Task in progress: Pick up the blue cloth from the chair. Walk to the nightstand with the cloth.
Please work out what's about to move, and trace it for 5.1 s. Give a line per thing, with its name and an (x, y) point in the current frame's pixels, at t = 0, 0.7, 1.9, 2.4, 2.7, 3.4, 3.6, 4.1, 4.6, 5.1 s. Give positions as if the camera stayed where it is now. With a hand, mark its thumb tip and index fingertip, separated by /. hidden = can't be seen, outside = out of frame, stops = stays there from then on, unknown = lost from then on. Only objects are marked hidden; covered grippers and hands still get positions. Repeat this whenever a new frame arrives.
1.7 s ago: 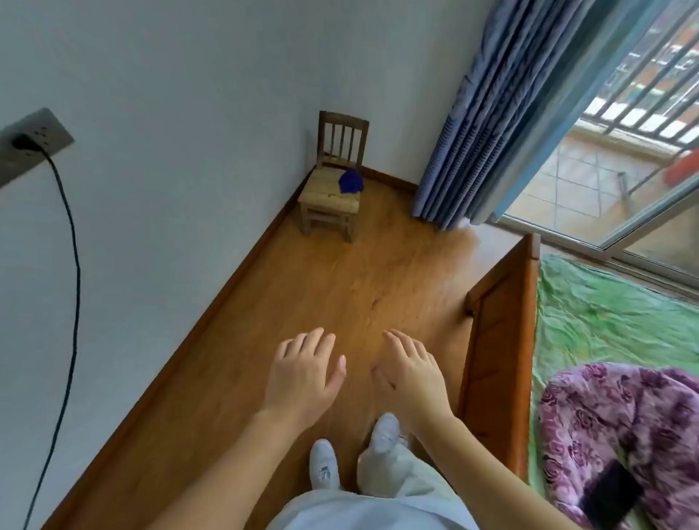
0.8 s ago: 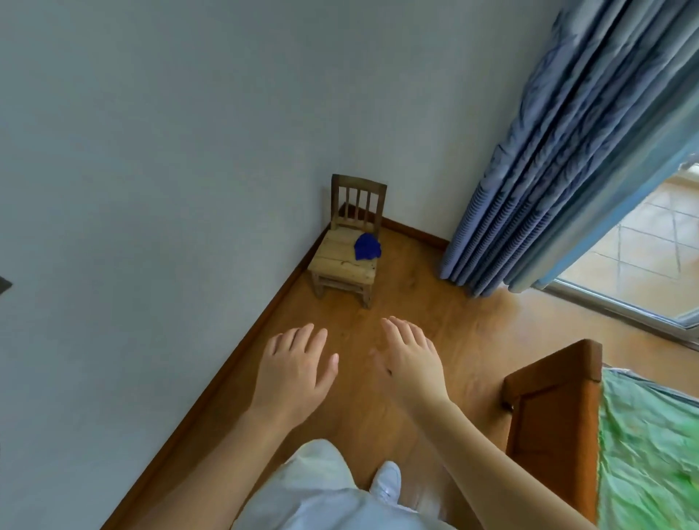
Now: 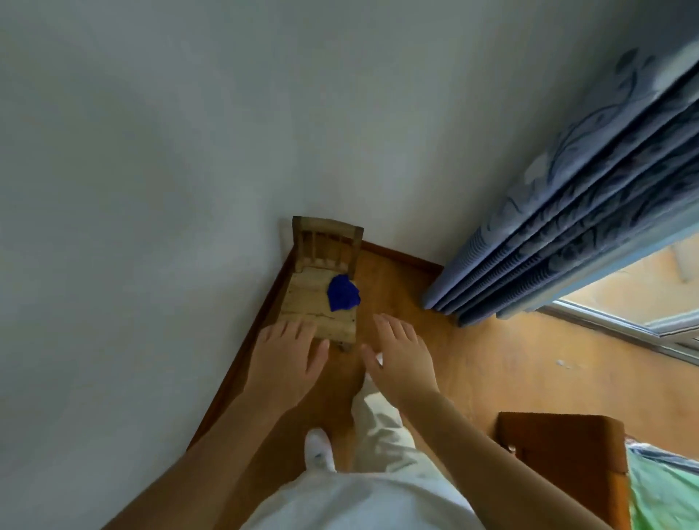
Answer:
blue cloth: (343, 293) (343, 293) (347, 285) (383, 202) (420, 183) (688, 348) outside outside outside outside
left hand: (322, 340)/(312, 332) (309, 247)/(300, 247) (324, 276)/(320, 273) (362, 193)/(360, 191) (400, 170)/(407, 160) (685, 323)/outside outside outside outside outside
right hand: (366, 342)/(374, 315) (342, 234)/(350, 244) (348, 288)/(357, 284) (387, 204)/(395, 194) (422, 182)/(436, 170) (696, 341)/outside outside outside outside outside

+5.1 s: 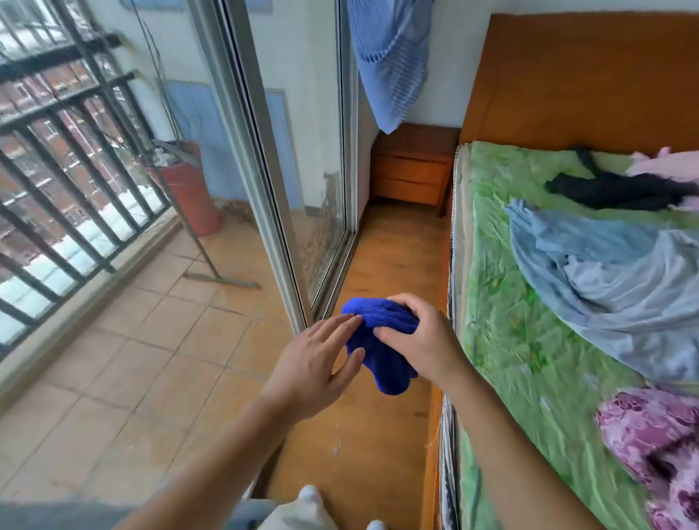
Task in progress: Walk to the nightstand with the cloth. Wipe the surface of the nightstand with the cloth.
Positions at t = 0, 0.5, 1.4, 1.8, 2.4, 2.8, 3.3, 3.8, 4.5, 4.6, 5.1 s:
blue cloth: (381, 340) (360, 279) (435, 207) (448, 180) (449, 157) (446, 144) (431, 152) (418, 174) (416, 185) stops
left hand: (362, 346)/(360, 318) (347, 277)/(351, 265) (427, 202)/(427, 198) (440, 174)/(441, 173) (444, 152)/(445, 152) (443, 138)/(441, 142) (427, 146)/(427, 149) (413, 170)/(412, 173) (406, 190)/(404, 191) stops
right hand: (377, 328)/(381, 308) (359, 275)/(363, 263) (434, 203)/(438, 197) (447, 176)/(451, 172) (450, 154)/(452, 151) (445, 142)/(448, 140) (430, 151)/(432, 149) (418, 173)/(420, 172) (413, 189)/(417, 185) stops

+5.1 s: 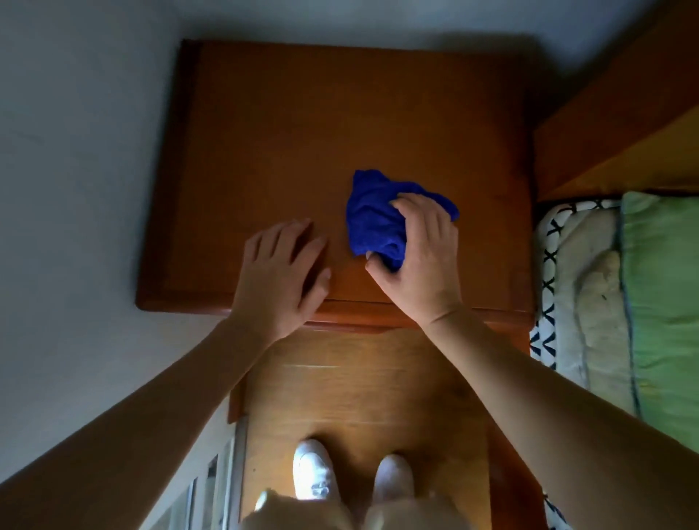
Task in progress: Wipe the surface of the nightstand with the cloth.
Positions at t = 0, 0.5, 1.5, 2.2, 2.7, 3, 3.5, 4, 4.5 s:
blue cloth: (387, 215) (382, 229) (320, 215) (210, 78) (244, 155) (272, 182) (282, 205) (204, 98) (258, 157)
left hand: (326, 266)/(315, 241) (332, 278)/(322, 245) (253, 251)/(242, 222) (251, 247)/(243, 226) (247, 247)/(240, 230) (234, 246)/(232, 239) (231, 274)/(227, 245) stops
right hand: (371, 250)/(396, 206) (367, 251)/(389, 209) (300, 231)/(309, 182) (199, 95)/(202, 52) (238, 173)/(232, 128) (263, 200)/(263, 152) (274, 218)/(272, 174) (195, 121)/(202, 83) (255, 177)/(250, 134)

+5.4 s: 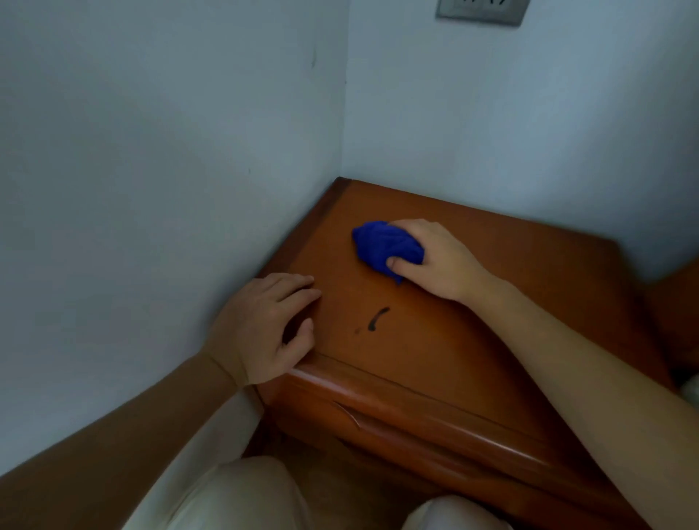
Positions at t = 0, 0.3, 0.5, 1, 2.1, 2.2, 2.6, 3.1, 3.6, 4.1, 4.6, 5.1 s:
blue cloth: (392, 247) (413, 196) (374, 201) (356, 285) (529, 282) (524, 265) (479, 210) (448, 238) (487, 244) (449, 226) (522, 292) (558, 234)
left hand: (309, 321)/(314, 298) (308, 320)/(314, 297) (308, 321)/(314, 297) (309, 323)/(312, 300) (443, 338)/(425, 304) (442, 338)/(425, 304) (441, 334)/(425, 303) stops
right hand: (386, 261)/(386, 230) (397, 205)/(412, 189) (357, 214)/(370, 190) (347, 307)/(355, 259) (515, 292)/(540, 261) (509, 272)/(534, 246) (465, 219)/(487, 201) (439, 251)/(450, 221) (477, 254)/(494, 229) (441, 237)/(453, 213) (515, 303)/(530, 270) (545, 238)/(567, 224)

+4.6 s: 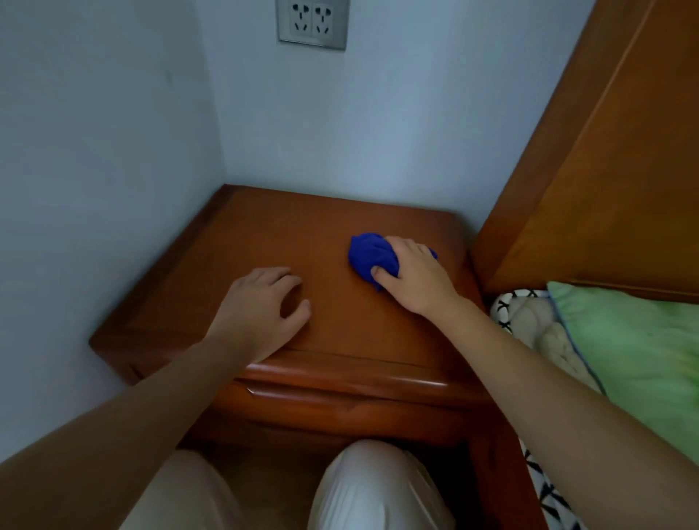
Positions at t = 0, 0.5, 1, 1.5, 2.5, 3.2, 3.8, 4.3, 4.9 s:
blue cloth: (380, 258) (411, 211) (419, 213) (420, 258) (323, 219) (408, 223) (385, 259) (420, 245) (421, 267)
right hand: (374, 267)/(385, 240) (400, 216)/(417, 204) (408, 218)/(434, 207) (412, 269)/(426, 244) (314, 231)/(328, 204) (397, 230)/(417, 215) (376, 274)/(389, 241) (409, 254)/(423, 236) (415, 279)/(425, 251)

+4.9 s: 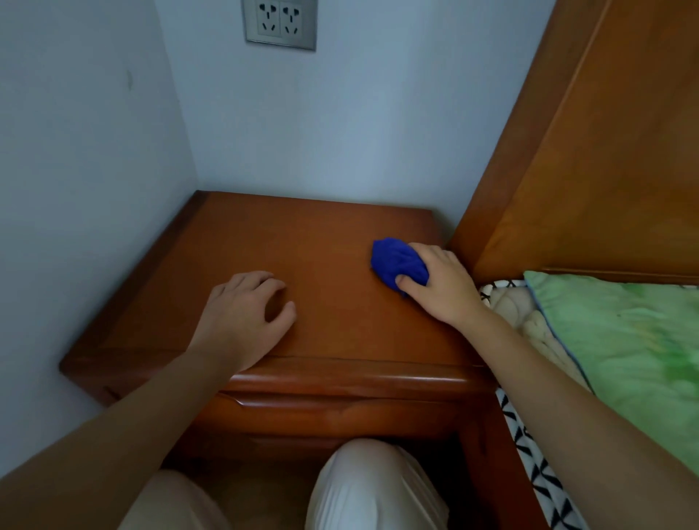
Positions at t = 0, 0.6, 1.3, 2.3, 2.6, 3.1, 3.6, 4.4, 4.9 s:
blue cloth: (403, 264) (405, 283) (327, 239) (305, 245) (292, 226) (269, 273) (262, 229) (230, 276) (230, 226)
left hand: (293, 302)/(285, 283) (293, 331)/(281, 310) (286, 331)/(281, 315) (227, 353)/(225, 322) (225, 352)/(224, 320) (221, 354)/(219, 322) (176, 310)/(177, 296) (173, 313)/(175, 299) (170, 312)/(177, 296)
right hand: (398, 277)/(406, 248) (399, 296)/(407, 263) (320, 252)/(332, 225) (297, 255)/(313, 231) (283, 237)/(301, 214) (263, 287)/(273, 251) (252, 239)/(270, 215) (223, 292)/(233, 255) (218, 235)/(240, 211)

